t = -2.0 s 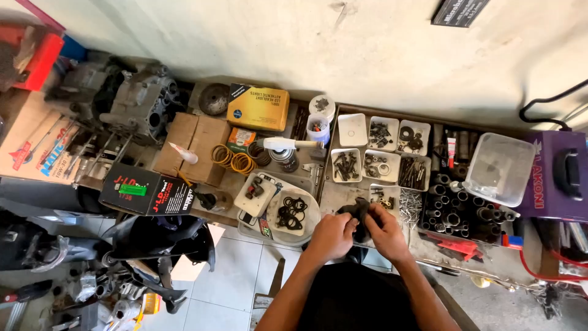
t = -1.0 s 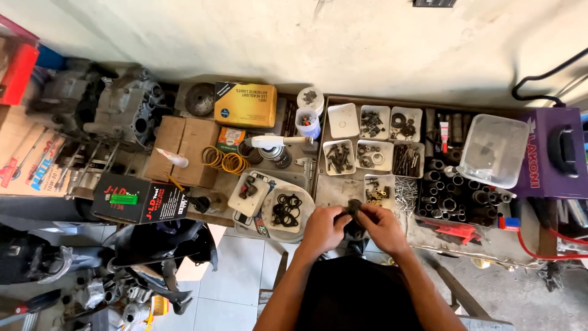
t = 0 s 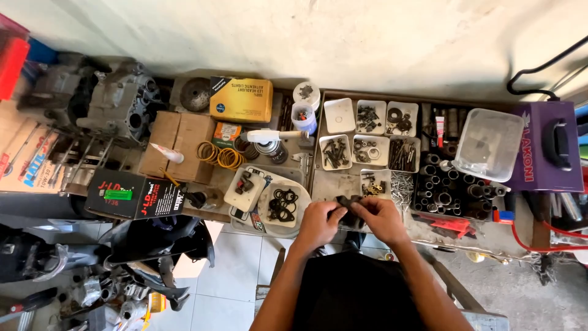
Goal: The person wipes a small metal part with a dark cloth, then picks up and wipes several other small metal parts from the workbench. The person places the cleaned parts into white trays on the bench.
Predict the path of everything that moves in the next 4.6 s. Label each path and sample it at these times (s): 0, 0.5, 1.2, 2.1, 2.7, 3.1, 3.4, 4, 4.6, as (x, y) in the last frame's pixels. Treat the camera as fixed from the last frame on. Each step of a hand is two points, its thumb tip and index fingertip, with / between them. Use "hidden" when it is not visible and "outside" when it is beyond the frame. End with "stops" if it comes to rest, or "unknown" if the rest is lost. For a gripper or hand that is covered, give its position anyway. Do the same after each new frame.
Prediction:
dark cloth: (351, 211) (350, 203) (343, 201) (349, 198) (350, 197) (347, 198) (344, 200) (354, 196) (351, 195)
long thin metal bolt: hidden hidden (328, 206) (339, 203) (328, 195) (329, 202) (331, 203) (330, 200) (317, 197)
left hand: (344, 211)/(343, 216) (345, 212)/(343, 207) (342, 205)/(334, 213) (335, 197)/(331, 210) (323, 193)/(324, 199) (331, 198)/(332, 202) (332, 199)/(334, 205) (326, 199)/(327, 202) (309, 192)/(318, 200)
right hand: (355, 207)/(356, 210) (350, 217)/(350, 204) (342, 218)/(344, 210) (352, 211)/(353, 205) (369, 204)/(359, 189) (351, 203)/(348, 198) (353, 198)/(350, 197) (374, 186)/(368, 186) (365, 189)/(362, 182)

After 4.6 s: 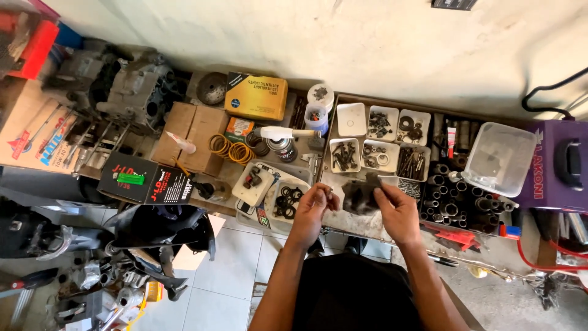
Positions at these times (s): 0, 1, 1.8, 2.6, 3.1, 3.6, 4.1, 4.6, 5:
dark cloth: (361, 196) (368, 208) (354, 197) (358, 199) (353, 195) (361, 208) (360, 191) (363, 200) (363, 197)
long thin metal bolt: (329, 195) (342, 194) hidden (354, 199) (354, 193) (369, 186) (376, 186) stops
left hand: (322, 189)/(330, 198) (342, 199)/(343, 195) (349, 201)/(353, 200) (353, 210)/(355, 202) (352, 203)/(355, 198) (356, 204)/(360, 202) (361, 202)/(365, 200) stops
right hand: (376, 191)/(373, 185) (384, 185)/(381, 177) (355, 209)/(360, 186) (361, 199)/(360, 192) (377, 195)/(365, 202) (370, 207)/(374, 178) (368, 201)/(374, 182) stops

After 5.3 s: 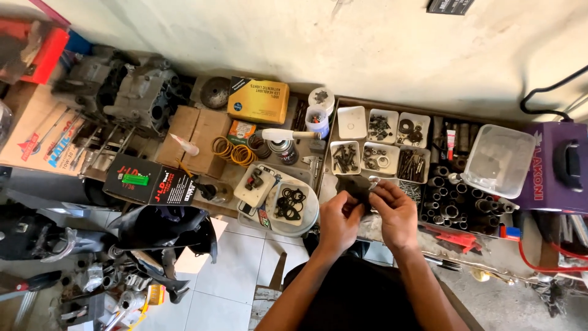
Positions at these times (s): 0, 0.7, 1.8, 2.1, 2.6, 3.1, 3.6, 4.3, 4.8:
dark cloth: (356, 193) (343, 208) (342, 220) (362, 221) (363, 196) (356, 191) (357, 218) (358, 228) (357, 224)
long thin metal bolt: (372, 186) (350, 198) (328, 195) (329, 201) hidden hidden hidden hidden hidden
left hand: (362, 209)/(359, 207) (357, 204)/(354, 198) (318, 182)/(325, 181) (326, 181)/(332, 180) (363, 208)/(367, 206) (359, 203)/(366, 204) (362, 205)/(364, 215) (372, 220)/(367, 224) (367, 216)/(363, 223)
right hand: (369, 196)/(376, 179) (348, 218)/(352, 197) (356, 228)/(355, 209) (370, 214)/(372, 195) (367, 203)/(371, 193) (366, 198)/(366, 194) (365, 204)/(360, 205) (371, 210)/(367, 215) (367, 209)/(371, 205)

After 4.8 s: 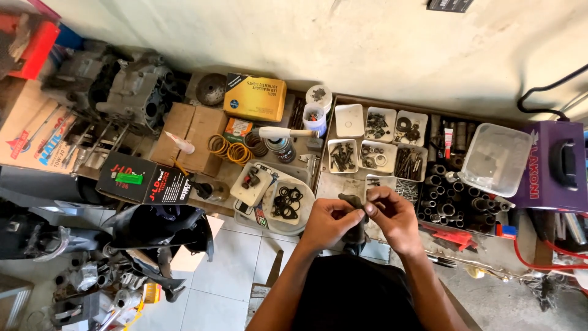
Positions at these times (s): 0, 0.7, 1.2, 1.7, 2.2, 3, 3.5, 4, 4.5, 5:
dark cloth: (355, 223) (364, 210) (365, 209) (363, 213) (366, 221) (366, 203) (354, 220) (354, 212) (356, 219) (359, 216)
left hand: (364, 215)/(360, 222) (363, 211)/(364, 208) (366, 208)/(366, 201) (361, 210)/(363, 216) (362, 208)/(368, 208) (358, 209)/(362, 204) (353, 217)/(355, 214) (352, 210)/(346, 217) stops
right hand: (365, 209)/(369, 204) (384, 201)/(380, 201) (374, 201)/(370, 202) (374, 209)/(368, 210) (381, 202)/(375, 204) (367, 209)/(368, 202) (361, 210)/(358, 211) (357, 213)/(355, 214) (359, 212)/(356, 207) (363, 210)/(360, 206)

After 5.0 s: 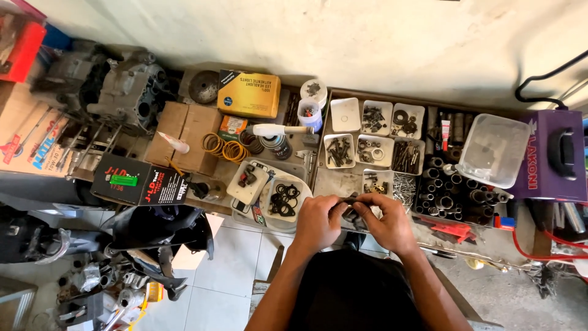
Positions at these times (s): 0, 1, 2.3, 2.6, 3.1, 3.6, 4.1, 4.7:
dark cloth: (354, 212) (359, 209) (357, 211) (357, 208) (359, 208) (367, 186) (360, 196) (353, 224)
long thin metal bolt: hidden (349, 204) (350, 205) (351, 206) (350, 207) (350, 189) (348, 191) (345, 193)
left hand: (347, 207)/(341, 212) (344, 205)/(341, 212) (343, 206)/(337, 217) (347, 211)/(340, 219) (348, 213)/(349, 215) (342, 199)/(349, 201) (356, 211)/(357, 213) (343, 188)/(345, 186)
right hand: (357, 207)/(354, 203) (365, 203)/(361, 199) (366, 204)/(364, 197) (367, 202)/(364, 196) (365, 202)/(364, 197) (379, 192)/(373, 193) (370, 197)/(367, 195) (355, 205)/(349, 204)

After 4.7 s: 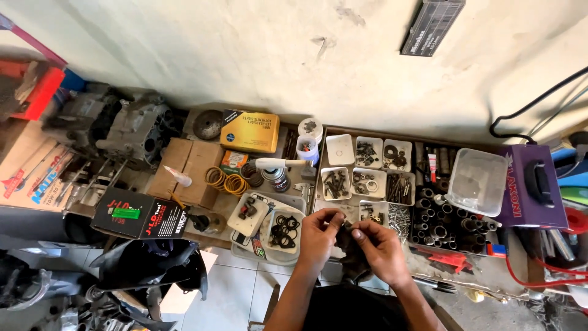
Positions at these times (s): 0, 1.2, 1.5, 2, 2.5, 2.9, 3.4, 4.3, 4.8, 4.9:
dark cloth: (354, 253) (359, 242) (368, 249) (448, 270) (469, 285) (466, 276) (452, 269) (458, 276) (461, 283) (462, 281)
long thin metal bolt: (345, 222) (349, 219) (350, 218) (384, 179) (403, 167) (404, 168) hidden hidden hidden hidden
left hand: (343, 218)/(345, 216) (352, 214)/(355, 214) (347, 207)/(351, 210) (396, 177)/(395, 178) (407, 175)/(401, 168) (409, 175)/(403, 168) (407, 178)/(405, 180) (422, 182)/(418, 183) (421, 180)/(421, 178) (413, 188)/(413, 189)
right hand: (354, 234)/(349, 234) (363, 237)/(360, 233) (369, 247)/(366, 243) (450, 259)/(445, 250) (483, 283)/(476, 276) (478, 270)/(471, 264) (467, 264)/(461, 258) (472, 272)/(467, 267) (476, 279)/(469, 273) (477, 277)/(471, 272)

